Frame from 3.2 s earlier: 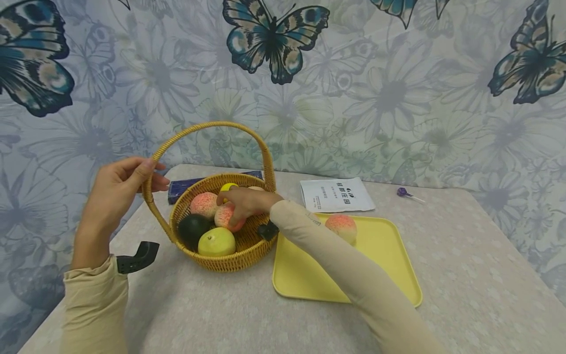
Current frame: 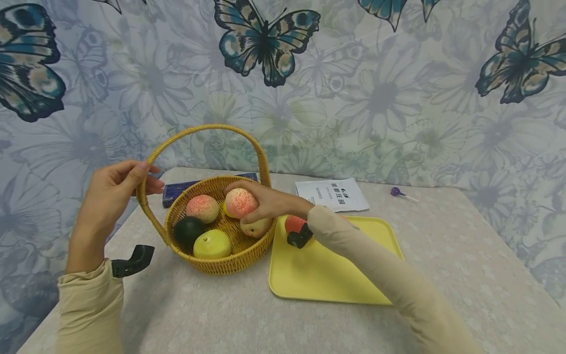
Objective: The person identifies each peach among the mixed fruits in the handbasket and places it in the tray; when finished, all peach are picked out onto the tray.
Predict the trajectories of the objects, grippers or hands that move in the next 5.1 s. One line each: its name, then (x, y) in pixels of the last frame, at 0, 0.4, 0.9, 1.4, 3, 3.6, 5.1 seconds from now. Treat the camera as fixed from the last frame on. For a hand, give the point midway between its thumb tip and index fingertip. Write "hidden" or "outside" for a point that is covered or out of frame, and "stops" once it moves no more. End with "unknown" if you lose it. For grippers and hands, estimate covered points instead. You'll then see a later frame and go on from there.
pink-red peach: (241, 204) (244, 201) (246, 202) (252, 205) (286, 212) (296, 217) (340, 211)
right hand: (227, 206) (232, 202) (234, 200) (240, 203) (277, 207) (287, 212) (332, 207)

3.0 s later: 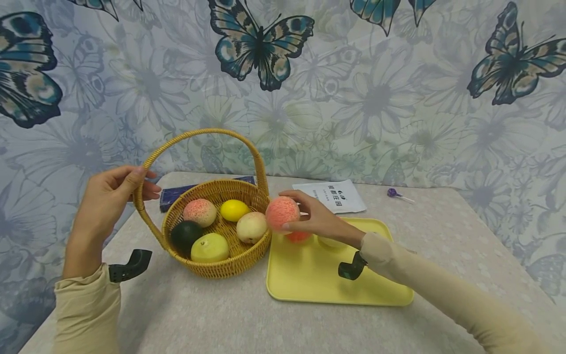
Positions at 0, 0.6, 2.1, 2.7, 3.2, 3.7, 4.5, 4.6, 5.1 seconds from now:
pink-red peach: (283, 214) (293, 218) (336, 212) (356, 211) (363, 212) (368, 214) (369, 221) (369, 224) (369, 229)
right hand: (274, 209) (283, 214) (328, 208) (348, 206) (355, 208) (361, 209) (360, 217) (361, 219) (362, 225)

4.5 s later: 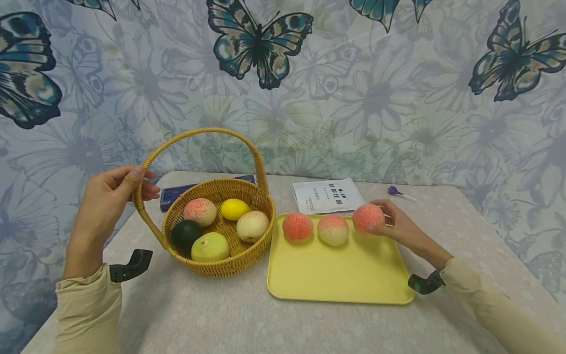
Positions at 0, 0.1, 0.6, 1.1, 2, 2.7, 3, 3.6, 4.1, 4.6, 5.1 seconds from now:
pink-red peach: (369, 219) (368, 223) (369, 229) stops
right hand: (360, 215) (361, 218) (362, 224) (362, 226) (363, 227) (364, 222) (362, 209) (338, 198) (303, 198) (274, 199) (247, 204)

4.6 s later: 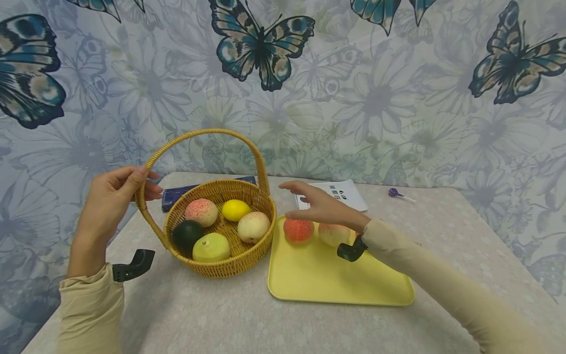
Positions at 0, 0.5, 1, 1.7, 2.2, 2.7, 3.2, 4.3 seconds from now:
right hand: (275, 200) (249, 204) (240, 208) (234, 218) (238, 217) (236, 225) (237, 233) (235, 219)

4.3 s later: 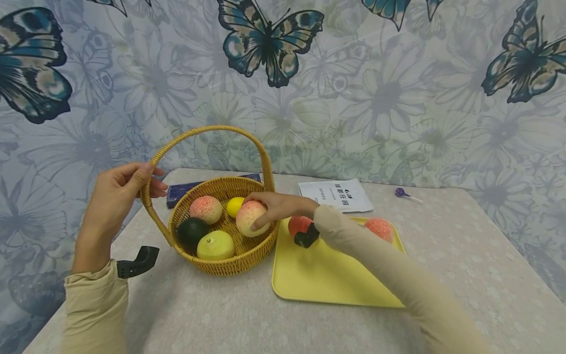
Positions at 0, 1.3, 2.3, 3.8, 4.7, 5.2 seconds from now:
pale yellow and pink peach: (253, 218) (258, 217) (268, 222) (300, 247) (305, 256) (306, 260)
right hand: (240, 217) (246, 214) (258, 216) (292, 244) (298, 255) (298, 259)

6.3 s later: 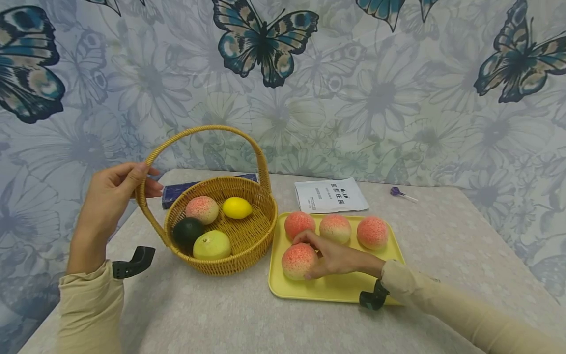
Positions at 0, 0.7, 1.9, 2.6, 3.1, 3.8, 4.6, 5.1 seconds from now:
right hand: (291, 261) (291, 259) (264, 216) (241, 207) (232, 203) (215, 194) (206, 191) (202, 190)

